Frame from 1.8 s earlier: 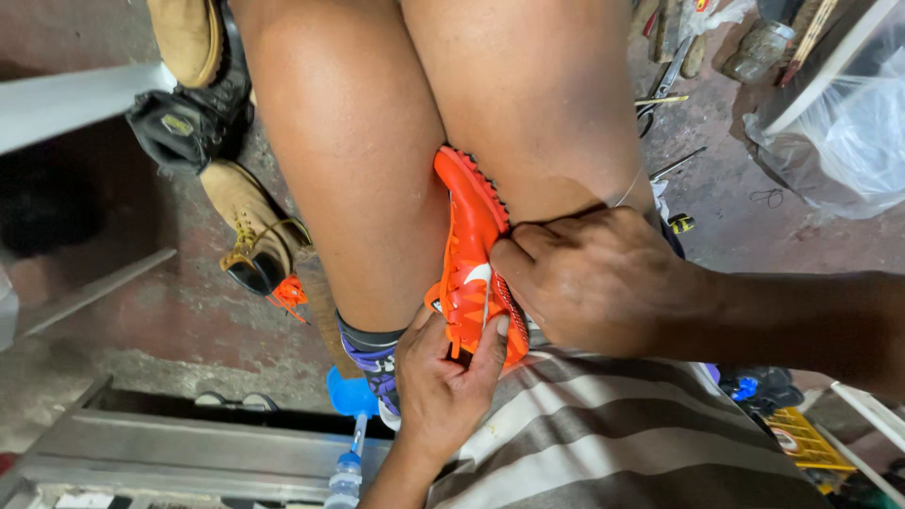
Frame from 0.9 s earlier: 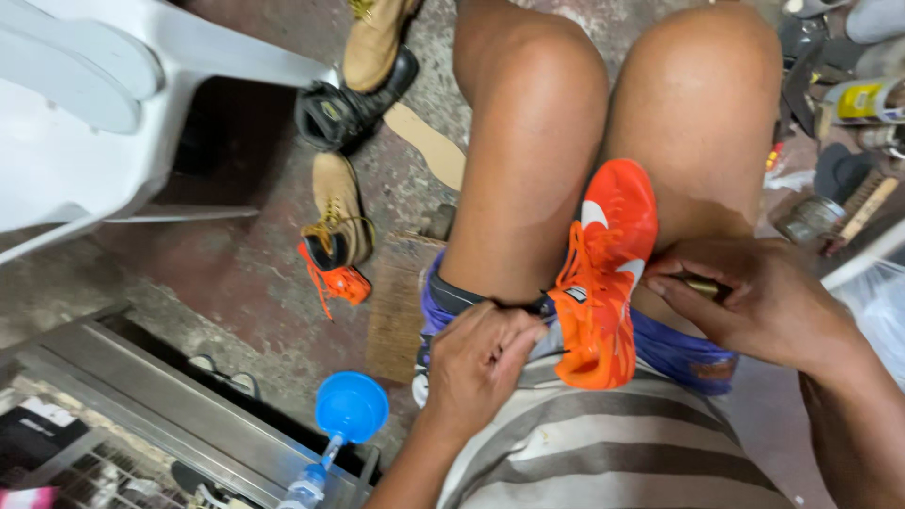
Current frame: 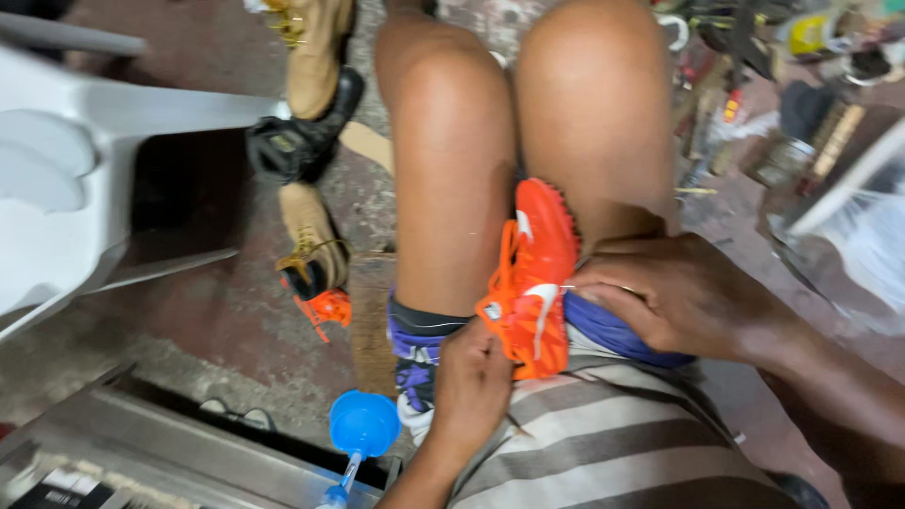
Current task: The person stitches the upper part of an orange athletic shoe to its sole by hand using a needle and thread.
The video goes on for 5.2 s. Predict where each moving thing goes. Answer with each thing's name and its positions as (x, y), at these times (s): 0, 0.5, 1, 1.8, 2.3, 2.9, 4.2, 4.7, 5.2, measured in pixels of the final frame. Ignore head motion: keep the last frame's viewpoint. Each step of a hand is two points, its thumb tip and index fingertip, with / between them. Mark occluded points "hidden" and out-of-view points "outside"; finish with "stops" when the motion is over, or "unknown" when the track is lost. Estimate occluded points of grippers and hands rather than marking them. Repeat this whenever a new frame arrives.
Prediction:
orange spiked athletic shoe: (534, 280) (529, 287) (522, 289) (523, 278) (530, 279) (533, 258) (547, 217) stops
wooden-handled stitching awl: (611, 287) hidden hidden hidden hidden (568, 277) (628, 278) (631, 269) (627, 266)
white stitching thread: hidden hidden hidden (623, 224) (626, 231) (631, 240) (641, 227) stops
left hand: (505, 331)/(518, 321) (504, 312)/(528, 306) (507, 310)/(520, 302) (512, 309)/(521, 303) (511, 317)/(521, 307) (553, 292)/(503, 232) (595, 280)/(592, 246) (585, 266)/(578, 250) (583, 269)/(576, 249)
right hand: (592, 301)/(580, 287) (584, 300)/(573, 291) (584, 309)/(564, 293) (589, 310)/(573, 282) (557, 301)/(620, 283) (613, 308)/(586, 283) (662, 299)/(637, 267) (663, 292)/(637, 254) (664, 289)/(637, 251)

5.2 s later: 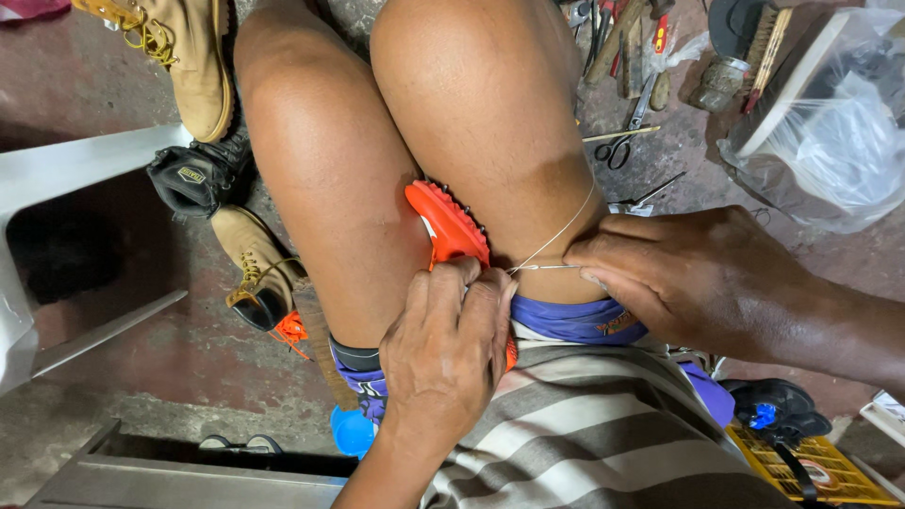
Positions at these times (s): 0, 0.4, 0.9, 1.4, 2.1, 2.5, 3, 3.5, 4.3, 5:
orange spiked athletic shoe: (455, 240) (453, 237) (454, 237) (454, 233) (456, 267) (455, 261) (468, 271) (474, 289) (471, 294) (478, 295)
wooden-handled stitching awl: (560, 267) (558, 272) (556, 274) (556, 259) (590, 295) (600, 300) (846, 38) (716, 154) (544, 306) (543, 320)
white stitching thread: (563, 229) (563, 228) (564, 228) (561, 229) (531, 300) (525, 323) (597, 201) (541, 235) (542, 257) (574, 238)
left hand: (510, 290)/(495, 273) (517, 284)/(505, 261) (514, 283)/(505, 259) (504, 293)/(506, 268) (467, 324)/(463, 290) (526, 334)/(513, 250) (536, 338)/(439, 228) (520, 339)/(458, 248) (417, 362)/(404, 381) (427, 373)/(394, 354)
right hand: (602, 286)/(567, 249) (599, 293)/(564, 258) (600, 289)/(562, 263) (636, 315)/(586, 255) (563, 319)/(561, 302) (558, 335)/(553, 319) (783, 58)/(777, 54) (557, 320)/(529, 280) (494, 339)/(508, 232) (509, 322)/(521, 222)

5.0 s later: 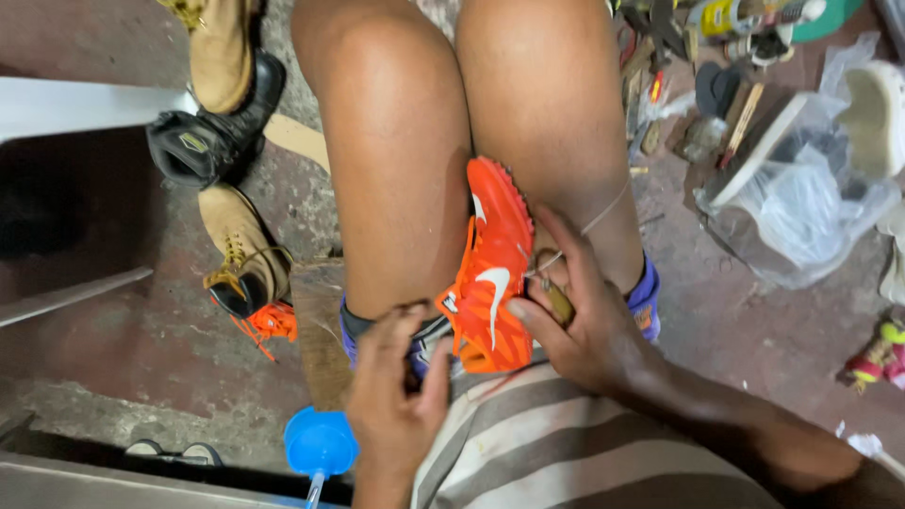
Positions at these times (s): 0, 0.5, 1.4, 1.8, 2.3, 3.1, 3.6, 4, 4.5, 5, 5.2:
orange spiked athletic shoe: (493, 269) (490, 263) (484, 266) (485, 250) (489, 258) (481, 268) (485, 262) (482, 258) (485, 252) stops
wooden-handled stitching awl: (556, 298) (567, 291) (597, 270) hidden hidden (637, 287) hidden hidden hidden hidden hidden
white stitching thread: (594, 222) (584, 218) (600, 175) (575, 192) (592, 174) (618, 200) stops
left hand: (435, 340)/(407, 313) (455, 314)/(436, 338) (456, 323)/(443, 324) (467, 326)/(450, 347) (542, 338)/(501, 312) (487, 329)/(494, 311) (491, 326)/(498, 312) (493, 324)/(497, 313) (500, 317)/(497, 310) (504, 319)/(497, 313) (509, 320)/(499, 316)
right hand: (520, 299)/(546, 199) (579, 324)/(572, 238) (549, 274)/(578, 279) (482, 273)/(501, 275) (504, 238)/(513, 252) (592, 273)/(573, 240) (568, 281)/(538, 243) (572, 285)/(536, 241) (575, 285)/(535, 239) (574, 287)/(535, 238) (564, 274)/(541, 250)

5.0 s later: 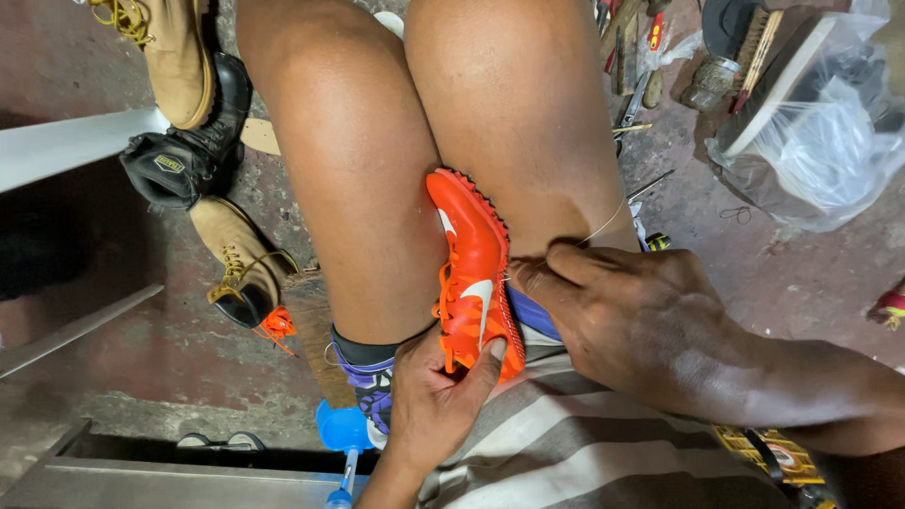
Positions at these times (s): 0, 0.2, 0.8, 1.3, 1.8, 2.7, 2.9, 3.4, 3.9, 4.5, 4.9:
orange spiked athletic shoe: (475, 277) (480, 276) (479, 284) (476, 316) (538, 247) (505, 239) (483, 255) (498, 259) (485, 304) (484, 288) (498, 262)
white stitching thread: (605, 225) (605, 225) hidden hidden (324, 429) (366, 373) (373, 364) (379, 365) (380, 367) (369, 357) (365, 387)
left hand: (498, 345)/(491, 338) (504, 345)/(494, 341) (472, 370)/(461, 328) (408, 346)/(399, 331) (265, 435)/(264, 426) (386, 437)/(403, 431) (436, 357)/(454, 356) (465, 341)/(486, 335) (465, 345)/(484, 360) (466, 328)/(494, 339) (496, 360)/(500, 364)
right hand: (566, 312)/(521, 266) (555, 300)/(528, 278) (543, 287)/(524, 270) (568, 299)/(529, 284) (591, 258)/(573, 249) (576, 252)/(562, 246) (571, 272)/(547, 253) (574, 274)/(552, 257) (557, 314)/(536, 296) (553, 307)/(542, 291) (447, 383)/(455, 340)

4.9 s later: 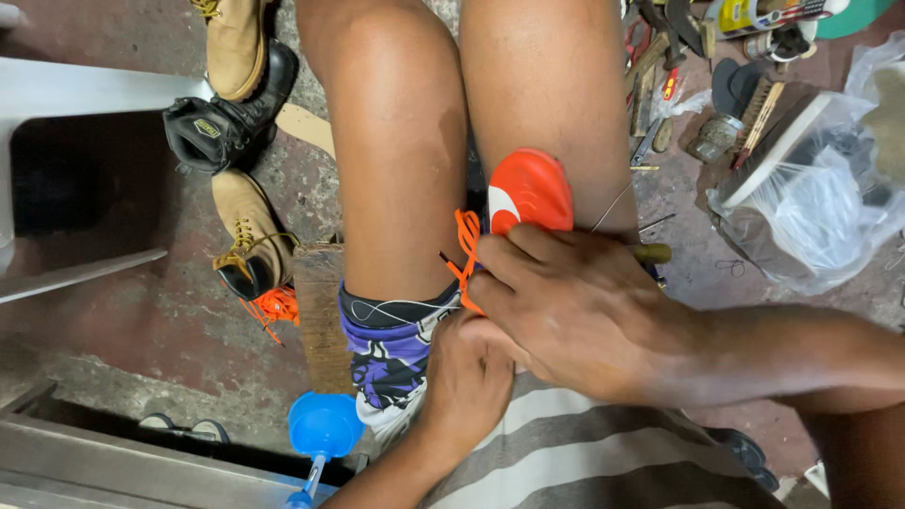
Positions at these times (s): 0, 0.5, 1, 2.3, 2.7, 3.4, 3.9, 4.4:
orange spiked athletic shoe: (523, 219) (519, 236) (495, 260) (509, 291) (469, 304) (486, 349) (503, 308) (534, 238)
wooden-handled stitching awl: (643, 253) (638, 262) (554, 241) hidden hidden hidden hidden (517, 301)
white stitching thread: (389, 311) (384, 308) (394, 307) (353, 339) (553, 302) (662, 324) (662, 324) (354, 258)
left hand: (508, 316)/(509, 324) (517, 335)/(511, 308) (485, 306)/(503, 324) (492, 304)/(488, 270) (456, 305)/(433, 280) (474, 331)/(449, 310) (490, 279)/(458, 269) (425, 313)/(411, 290)
right hand: (463, 321)/(478, 278) (451, 343)/(454, 325) (575, 256)/(579, 240) (560, 291)/(566, 273) (553, 303)/(613, 261) (504, 288)/(459, 212) (524, 234)/(475, 187) (543, 182)/(482, 198)

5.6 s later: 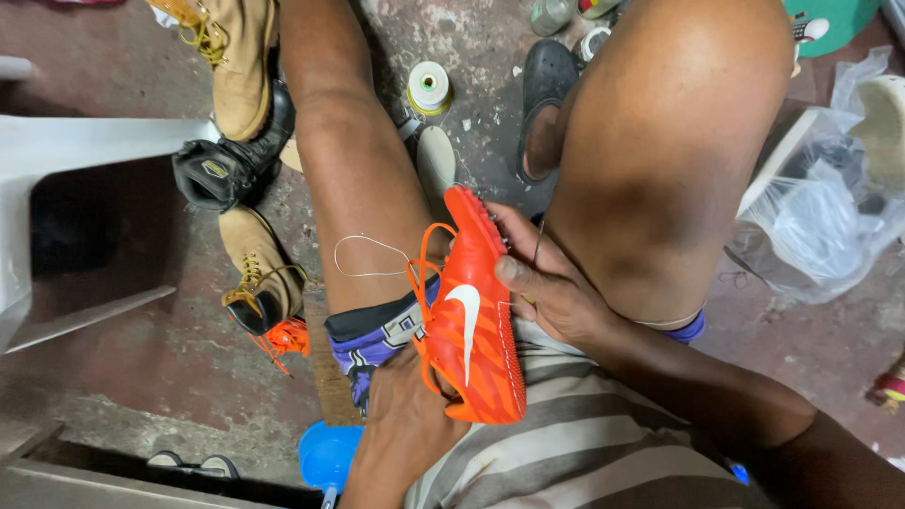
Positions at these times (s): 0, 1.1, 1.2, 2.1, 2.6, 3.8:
orange spiked athletic shoe: (477, 311) (425, 298) (420, 291) (395, 293) (424, 300) (432, 308)
white stitching thread: (371, 256) (348, 242) (346, 236) (330, 271) (352, 256) (394, 246)
left hand: (478, 390)/(460, 355) (419, 380)/(439, 312) (396, 369)/(423, 300) (415, 368)/(404, 305) (448, 380)/(431, 313) (469, 388)/(448, 371)
right hand: (506, 266)/(472, 214) (457, 287)/(451, 213) (504, 227)/(481, 218) (517, 308)/(515, 320) (502, 310)/(469, 285) (502, 304)/(467, 295)

